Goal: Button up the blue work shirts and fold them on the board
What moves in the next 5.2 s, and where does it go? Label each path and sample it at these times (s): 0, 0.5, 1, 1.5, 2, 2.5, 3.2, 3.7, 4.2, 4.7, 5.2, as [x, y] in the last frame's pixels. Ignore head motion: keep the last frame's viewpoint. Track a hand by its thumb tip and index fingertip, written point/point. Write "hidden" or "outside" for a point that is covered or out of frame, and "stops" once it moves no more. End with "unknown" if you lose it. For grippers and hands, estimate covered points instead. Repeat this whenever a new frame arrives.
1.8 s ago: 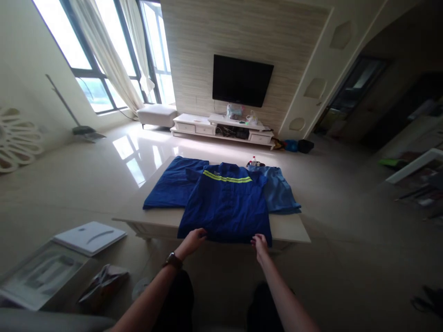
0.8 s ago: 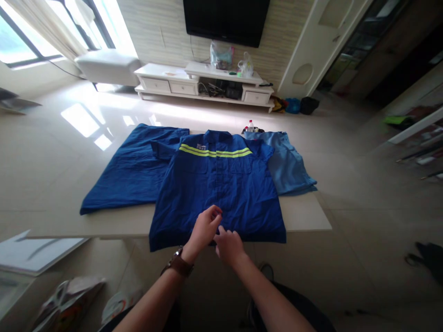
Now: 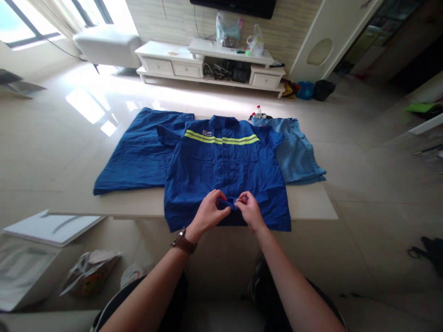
left hand: [228, 207]/[226, 203] [221, 206]/[229, 207] [228, 210]/[234, 216] [228, 207]/[231, 213] [227, 207]/[231, 212] [228, 207]/[233, 209] [235, 211]/[233, 209] [227, 203]/[225, 205] [225, 224]/[222, 228] [229, 218]/[224, 220] [228, 211]/[224, 202]
right hand: [236, 203]/[240, 199] [233, 205]/[242, 197] [234, 203]/[242, 197] [235, 202]/[243, 197] [235, 202]/[244, 200] [237, 202]/[245, 200] [237, 203]/[244, 200] [242, 203]/[246, 199] [241, 207]/[238, 205] [234, 207]/[231, 209] [246, 201]/[251, 211]

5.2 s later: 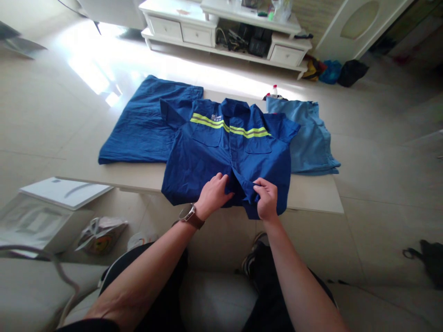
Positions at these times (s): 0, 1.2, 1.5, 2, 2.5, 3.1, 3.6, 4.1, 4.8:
dark blue work shirt with yellow reflective stripes: [229, 156] [228, 166] [228, 166] [230, 168] [229, 172] [232, 175] [232, 179] [234, 180] [234, 184]
left hand: [232, 193]/[229, 184] [228, 187]/[229, 188] [231, 187]/[232, 190] [232, 194]/[234, 199] [235, 189]/[227, 190] [230, 186]/[233, 187] [223, 199]/[227, 199] [233, 191]/[227, 189] [230, 183]/[233, 181]
right hand: [253, 184]/[257, 195] [237, 190]/[234, 189] [241, 185]/[240, 187] [243, 187]/[241, 185] [252, 188]/[253, 188] [248, 180]/[250, 184] [253, 189]/[252, 190] [251, 189]/[246, 185] [253, 181]/[253, 186]

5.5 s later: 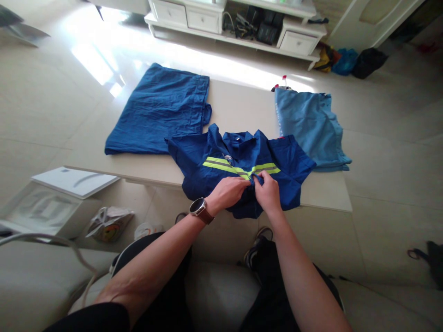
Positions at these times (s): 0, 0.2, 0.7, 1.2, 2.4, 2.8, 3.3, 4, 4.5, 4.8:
dark blue work shirt with yellow reflective stripes: [244, 181] [244, 182] [241, 182] [239, 185] stops
left hand: [244, 186]/[248, 191] [240, 190]/[244, 192] [241, 185]/[233, 186] [242, 180]/[232, 183] [238, 183]/[240, 186] [232, 178]/[233, 178] [235, 179]/[235, 184] [229, 178]/[230, 180] [233, 180]/[233, 184] [234, 183]/[238, 186]
right hand: [254, 176]/[255, 181] [260, 174]/[261, 178] [249, 187]/[251, 183] [251, 187]/[253, 184] [260, 175]/[256, 176] [256, 180]/[253, 185] [249, 179]/[247, 177] [240, 180]/[243, 185] [246, 175]/[250, 187] [247, 174]/[251, 186]

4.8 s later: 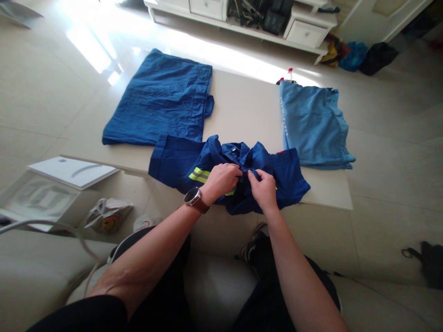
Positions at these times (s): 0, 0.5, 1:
left hand: [236, 179]/[239, 181] [207, 152]/[205, 150] [196, 156]/[199, 158]
right hand: [250, 170]/[253, 182] [271, 171]/[265, 170] [301, 166]/[298, 170]

